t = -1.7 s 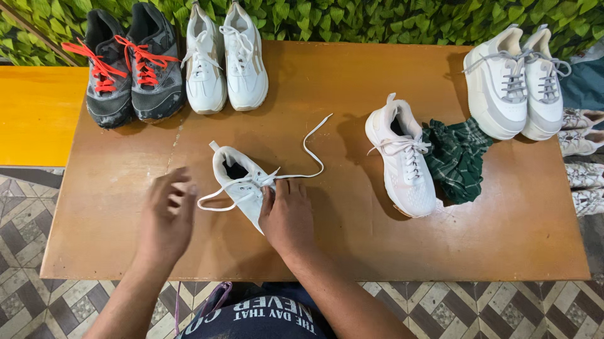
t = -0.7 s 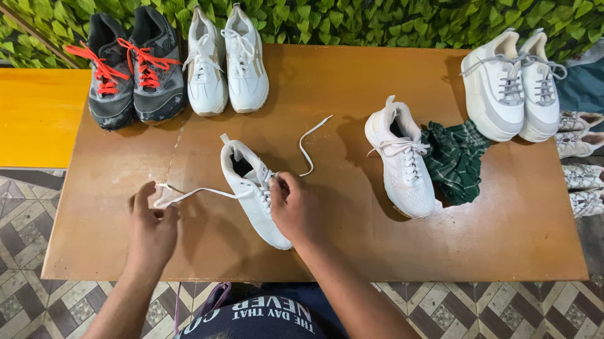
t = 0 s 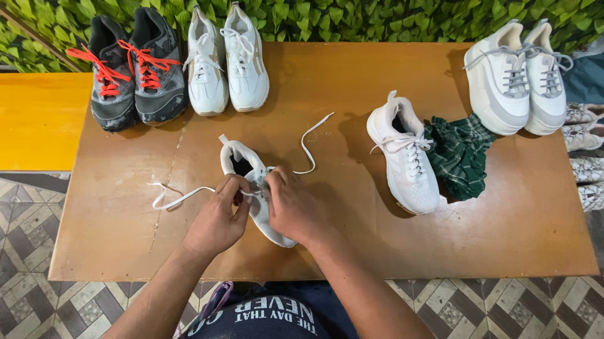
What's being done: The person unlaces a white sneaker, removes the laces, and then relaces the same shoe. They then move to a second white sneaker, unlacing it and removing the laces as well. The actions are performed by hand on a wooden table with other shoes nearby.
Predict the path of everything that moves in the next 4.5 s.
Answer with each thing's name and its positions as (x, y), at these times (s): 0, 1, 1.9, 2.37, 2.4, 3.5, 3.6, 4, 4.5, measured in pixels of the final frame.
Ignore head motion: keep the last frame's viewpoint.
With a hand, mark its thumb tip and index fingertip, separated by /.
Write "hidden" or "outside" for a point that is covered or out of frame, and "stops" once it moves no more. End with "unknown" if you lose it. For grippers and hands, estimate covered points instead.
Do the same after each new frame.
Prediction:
white mesh sneaker: (256, 192) (250, 190) (252, 190) (261, 193) (262, 193) (262, 193) (262, 192) (260, 185) (260, 180)
white shoelace: (259, 193) (251, 195) (249, 196) (284, 176) (286, 176) (310, 169) stops
left hand: (251, 201)/(247, 190) (244, 202)/(243, 188) (246, 209)/(245, 194) (249, 204)/(243, 194) (249, 204)/(243, 194) (254, 203)/(245, 191) (258, 201)/(255, 191) (259, 195)/(261, 185) (261, 206)/(254, 206)
right hand: (268, 192)/(270, 183) (262, 199)/(255, 193) (260, 199)/(259, 195) (317, 154)/(318, 152) (321, 154)/(323, 151) (350, 163)/(352, 159) (335, 175)/(346, 156) (267, 210)/(286, 199) (268, 205)/(287, 197)

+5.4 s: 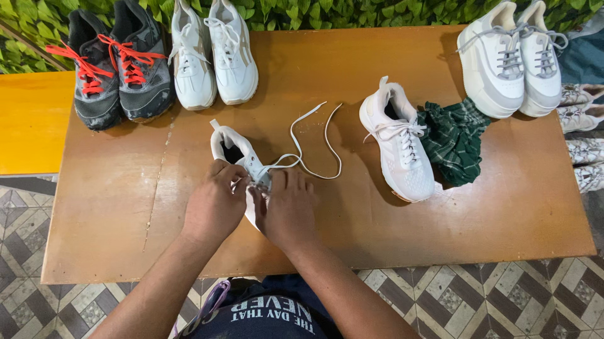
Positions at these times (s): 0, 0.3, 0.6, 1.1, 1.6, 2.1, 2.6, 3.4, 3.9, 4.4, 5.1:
white mesh sneaker: (248, 173) (241, 174) (241, 178) (244, 171) (241, 175) (244, 170) (241, 175) stops
white shoelace: (297, 160) (289, 160) (266, 161) (265, 158) (245, 179) (258, 167) (243, 183) (242, 185) (243, 188) (259, 171) (262, 165)
left hand: (246, 181)/(243, 178) (240, 185)/(237, 184) (206, 213)/(209, 212) (250, 179)/(241, 172) (178, 221)/(181, 220) (245, 183)/(241, 179) (147, 209)/(138, 202) (231, 195)/(230, 183) stops
right hand: (253, 191)/(272, 177) (254, 185)/(265, 172) (255, 179)/(266, 182) (254, 187)/(260, 188) (256, 178)/(263, 187) (255, 180)/(263, 189) (263, 182)/(266, 181) (257, 199)/(253, 185) (251, 197)/(250, 181) (278, 162)/(280, 154) (275, 149)/(271, 152)

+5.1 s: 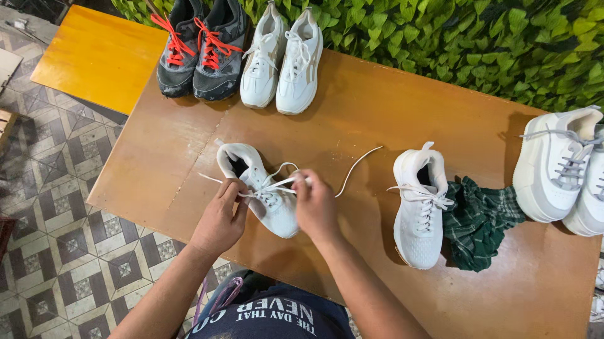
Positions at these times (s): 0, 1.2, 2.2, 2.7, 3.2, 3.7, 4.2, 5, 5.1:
white mesh sneaker: (259, 189) (259, 187) (258, 177) (256, 179) (249, 179) (250, 182) (249, 185) (249, 178) (250, 178)
white shoelace: (283, 183) (294, 171) (302, 165) (298, 168) (298, 167) (298, 169) (290, 172) stops
left hand: (247, 201)/(246, 192) (245, 197)/(244, 186) (260, 194)/(257, 188) (260, 197)/(256, 200) (254, 201)/(259, 203) (254, 205)/(252, 207) (226, 217)/(218, 203) (262, 190)/(262, 187) (258, 192)/(257, 188)
right hand: (300, 174)/(295, 175) (315, 171)/(318, 161) (264, 199)/(277, 190) (266, 197)/(275, 189) (265, 199)/(275, 190) (260, 201)/(274, 193) (260, 197)/(272, 198) (265, 195)/(270, 195) (266, 196)/(271, 196)

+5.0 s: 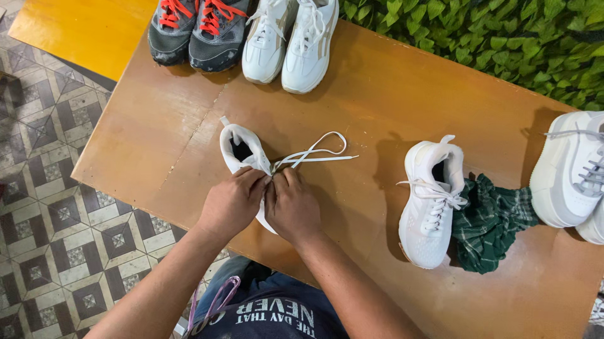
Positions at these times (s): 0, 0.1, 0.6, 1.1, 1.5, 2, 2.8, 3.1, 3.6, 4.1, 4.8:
white shoelace: (297, 159) (297, 158) (267, 176) (272, 173) (272, 173) (279, 168) (281, 159) (278, 171) (281, 156) (277, 147) (283, 143)
left hand: (266, 181)/(266, 177) (262, 183)/(260, 178) (157, 201)/(160, 207) (240, 203)/(244, 174) (245, 195)/(244, 184) (247, 183)/(231, 160) (248, 182)/(248, 184) (249, 182)/(245, 188) (248, 180)/(242, 189) (248, 184)/(242, 189) (253, 185)/(244, 187)
right hand: (269, 186)/(274, 186) (270, 187)/(276, 187) (272, 180)/(278, 187) (268, 183)/(276, 176) (258, 199)/(258, 183) (257, 189)/(263, 182) (261, 194)/(264, 191) (282, 173)/(284, 170) (262, 191)/(262, 185) (258, 179)/(264, 176) (265, 186)/(282, 153)

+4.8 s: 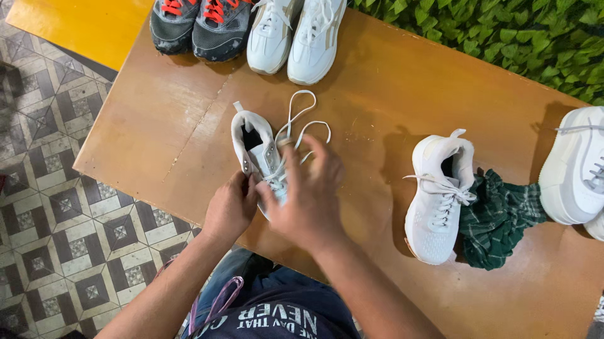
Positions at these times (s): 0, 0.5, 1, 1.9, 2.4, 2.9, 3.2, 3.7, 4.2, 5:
white mesh sneaker: (261, 162) (261, 160) (262, 175) (261, 172) (255, 161) (251, 159) (255, 162) (247, 160) stops
white shoelace: (291, 141) (292, 141) (293, 143) (298, 145) (290, 155) (289, 153) (279, 157) (287, 150) (282, 162) (260, 172)
left hand: (257, 184)/(248, 186) (254, 186)/(248, 187) (251, 186)/(243, 190) (265, 194)/(266, 190) (255, 198)/(258, 203) (255, 215)/(265, 203) (241, 183)/(263, 185) (251, 201)/(251, 205) (194, 203)/(193, 193) (167, 203)/(171, 204)
right hand: (271, 185)/(290, 152) (260, 192)/(261, 182) (272, 182)/(277, 178) (273, 202)/(286, 191) (273, 186)/(290, 185) (262, 182)/(271, 189) (251, 219)/(256, 209) (263, 199)/(276, 179) (263, 194)/(277, 179) (265, 188)/(283, 178)

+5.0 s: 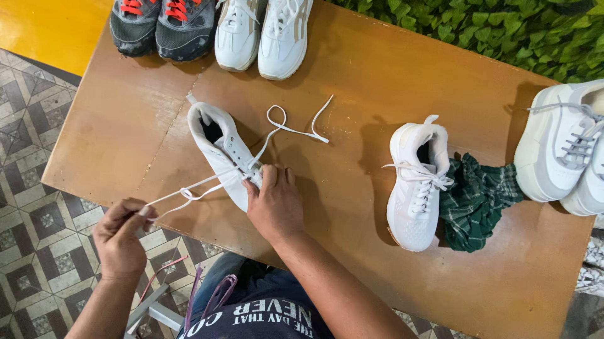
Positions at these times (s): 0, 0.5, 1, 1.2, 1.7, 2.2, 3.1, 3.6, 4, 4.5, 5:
white mesh sneaker: (228, 155) (252, 155) (248, 150) (250, 149) (246, 160) (245, 158) (244, 156) (248, 161) (252, 167) (255, 168) (258, 171)
white shoelace: (241, 169) (250, 177) (273, 156) (273, 156) (264, 172) (256, 178) (265, 164) (263, 181) (263, 190) (289, 196) (294, 191)
left hand: (146, 210)/(151, 211) (145, 175)/(150, 172) (249, 158)/(231, 169) (248, 159)/(234, 167) (234, 163)/(227, 171) (235, 165)/(234, 165) (237, 170)/(238, 169) (235, 167)/(236, 169) (238, 172)/(238, 167) (241, 177)/(234, 178) (243, 177)/(234, 185)
right hand: (246, 185)/(263, 174) (265, 179)/(283, 175) (262, 190)/(260, 176) (266, 190)/(263, 178) (264, 179)/(267, 175) (255, 186)/(260, 179) (252, 185)/(259, 182) (269, 190)/(270, 194) (271, 212)/(273, 217) (372, 213)/(342, 201) (387, 203)/(361, 189)

